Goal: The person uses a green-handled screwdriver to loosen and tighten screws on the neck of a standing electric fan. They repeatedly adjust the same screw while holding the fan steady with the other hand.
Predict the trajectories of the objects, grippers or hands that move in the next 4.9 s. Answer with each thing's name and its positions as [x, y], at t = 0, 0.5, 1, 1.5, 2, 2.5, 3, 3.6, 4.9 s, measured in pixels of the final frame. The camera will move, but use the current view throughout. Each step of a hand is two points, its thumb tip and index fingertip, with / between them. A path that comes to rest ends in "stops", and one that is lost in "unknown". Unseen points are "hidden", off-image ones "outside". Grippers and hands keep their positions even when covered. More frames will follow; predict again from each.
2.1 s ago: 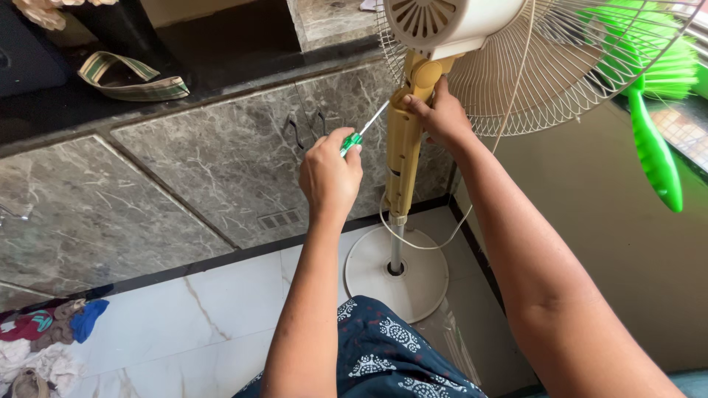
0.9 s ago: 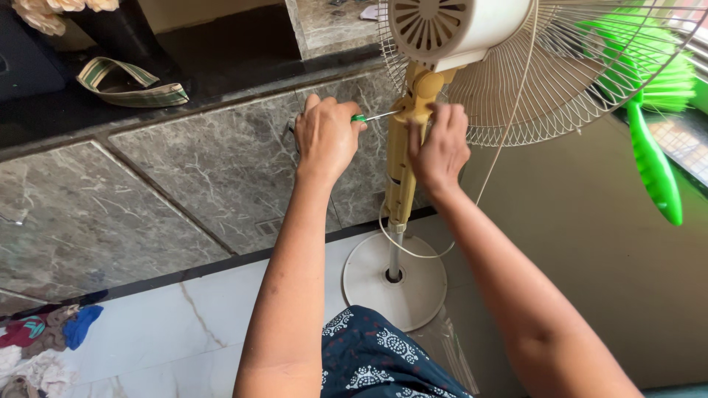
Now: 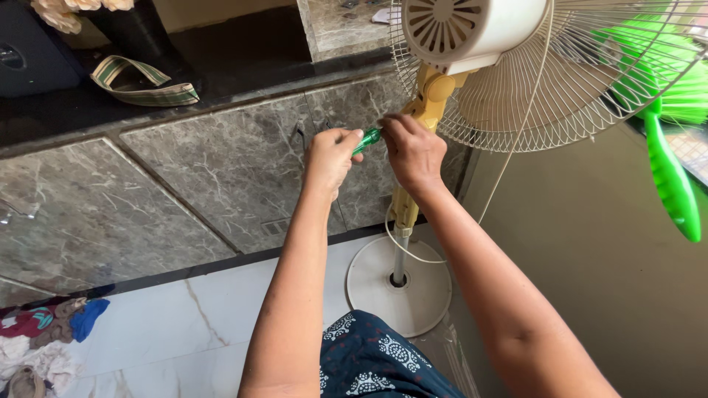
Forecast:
green-handled screwdriver: [374, 135] [370, 119] [373, 118] [371, 125] [373, 121] [376, 127] [376, 124] [377, 126] [377, 134]
left hand: [361, 129]/[363, 136] [368, 123]/[367, 107] [373, 116]/[366, 115] [372, 132]/[362, 122] [376, 130]/[367, 117] [382, 129]/[366, 131] [380, 126]/[372, 127] [382, 128]/[369, 127] [368, 125]/[368, 140]
right hand: [382, 128]/[382, 121] [399, 130]/[433, 105] [402, 135]/[431, 101] stops

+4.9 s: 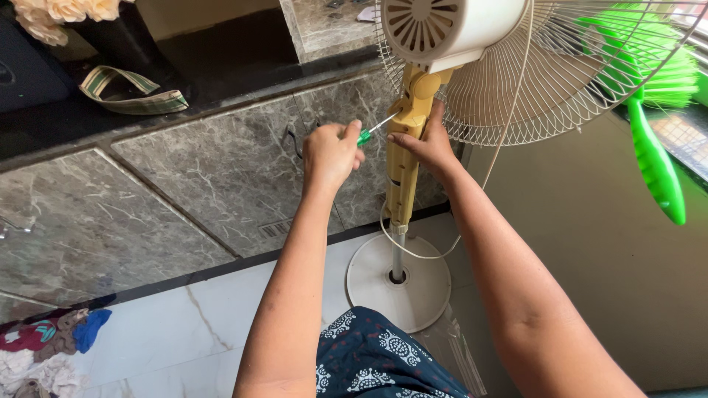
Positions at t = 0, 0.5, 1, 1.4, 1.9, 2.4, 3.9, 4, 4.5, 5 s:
green-handled screwdriver: [365, 136] [364, 137] [364, 136] [362, 133] [364, 132] [359, 145] [379, 201] stops
left hand: [356, 128]/[357, 143] [356, 127]/[358, 148] [358, 127]/[352, 148] [364, 133]/[354, 130] [365, 131]/[361, 122] [361, 148]/[353, 138] [384, 201]/[379, 189] [373, 196]/[379, 196] [376, 195]/[386, 199] [370, 202]/[383, 203]

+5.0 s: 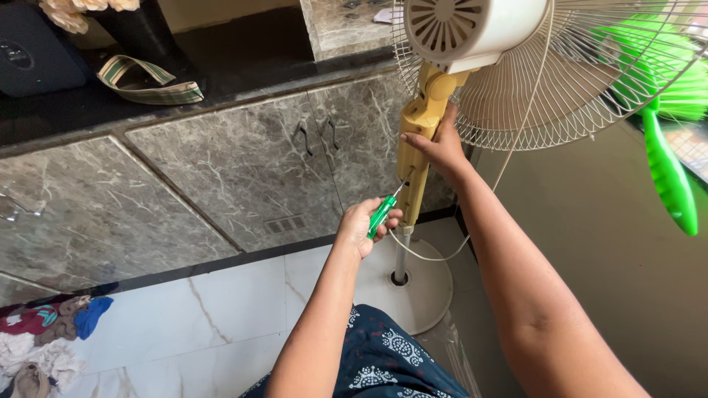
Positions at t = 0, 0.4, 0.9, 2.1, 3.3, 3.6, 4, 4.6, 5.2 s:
left hand: [378, 200]/[390, 202] [388, 206]/[396, 201] [392, 211]/[399, 209] [385, 201]/[392, 202] [392, 204]/[397, 197] [392, 205]/[396, 200] [391, 200]/[391, 194] [380, 198]/[384, 203] [390, 204]/[382, 191]
right hand: [406, 137]/[437, 105] [405, 138]/[437, 107] [405, 137]/[436, 107] [407, 137]/[438, 104] [410, 140]/[444, 106] [413, 189]/[411, 204] [396, 182]/[397, 196] [408, 184]/[440, 162] [406, 169]/[437, 134]

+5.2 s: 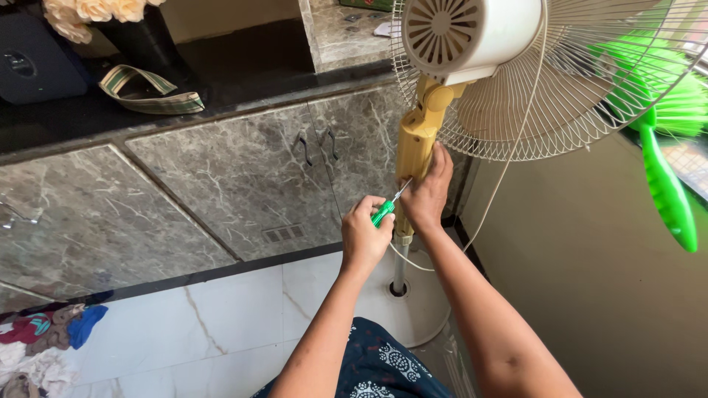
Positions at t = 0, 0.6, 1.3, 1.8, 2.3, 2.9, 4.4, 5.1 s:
left hand: [390, 214]/[382, 201] [388, 209]/[384, 201] [382, 210]/[384, 206] [376, 198]/[372, 209] [381, 200]/[376, 202] [385, 201]/[378, 199] [376, 202]/[370, 208] [384, 208]/[376, 198]
right hand: [406, 180]/[437, 145] [433, 147]/[404, 125] [431, 157]/[398, 144] [424, 160]/[393, 140] [433, 146]/[437, 131] [393, 132]/[425, 115] [400, 123]/[422, 115] [401, 124]/[424, 115]

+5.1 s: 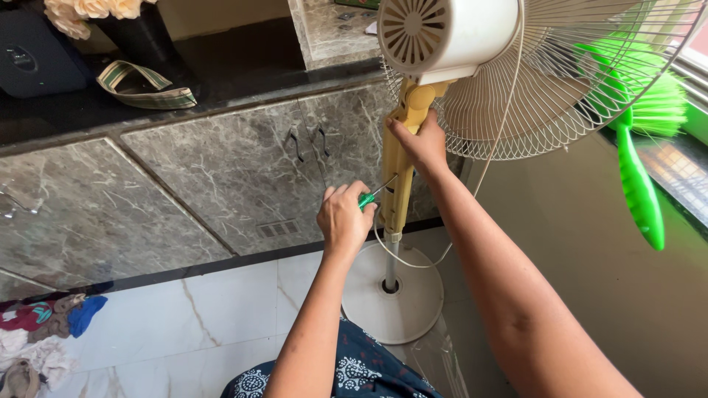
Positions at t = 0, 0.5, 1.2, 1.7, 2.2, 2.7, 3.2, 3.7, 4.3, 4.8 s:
left hand: [372, 204]/[365, 195] [376, 204]/[367, 200] [370, 197]/[372, 214] [369, 196]/[375, 213] [370, 198]/[374, 214] [379, 211]/[369, 200] [369, 208]/[367, 199] [362, 211]/[377, 211] [366, 204]/[374, 202] [360, 199]/[373, 204]

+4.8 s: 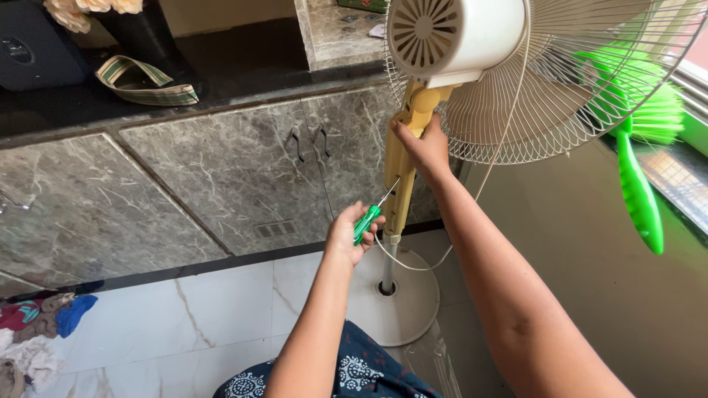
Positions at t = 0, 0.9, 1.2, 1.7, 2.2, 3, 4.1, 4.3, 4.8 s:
left hand: [361, 200]/[374, 205] [372, 215]/[372, 203] [363, 207]/[373, 210] [367, 200]/[374, 207] [373, 201]/[363, 209] [376, 214]/[370, 210] [365, 207]/[374, 201] stops

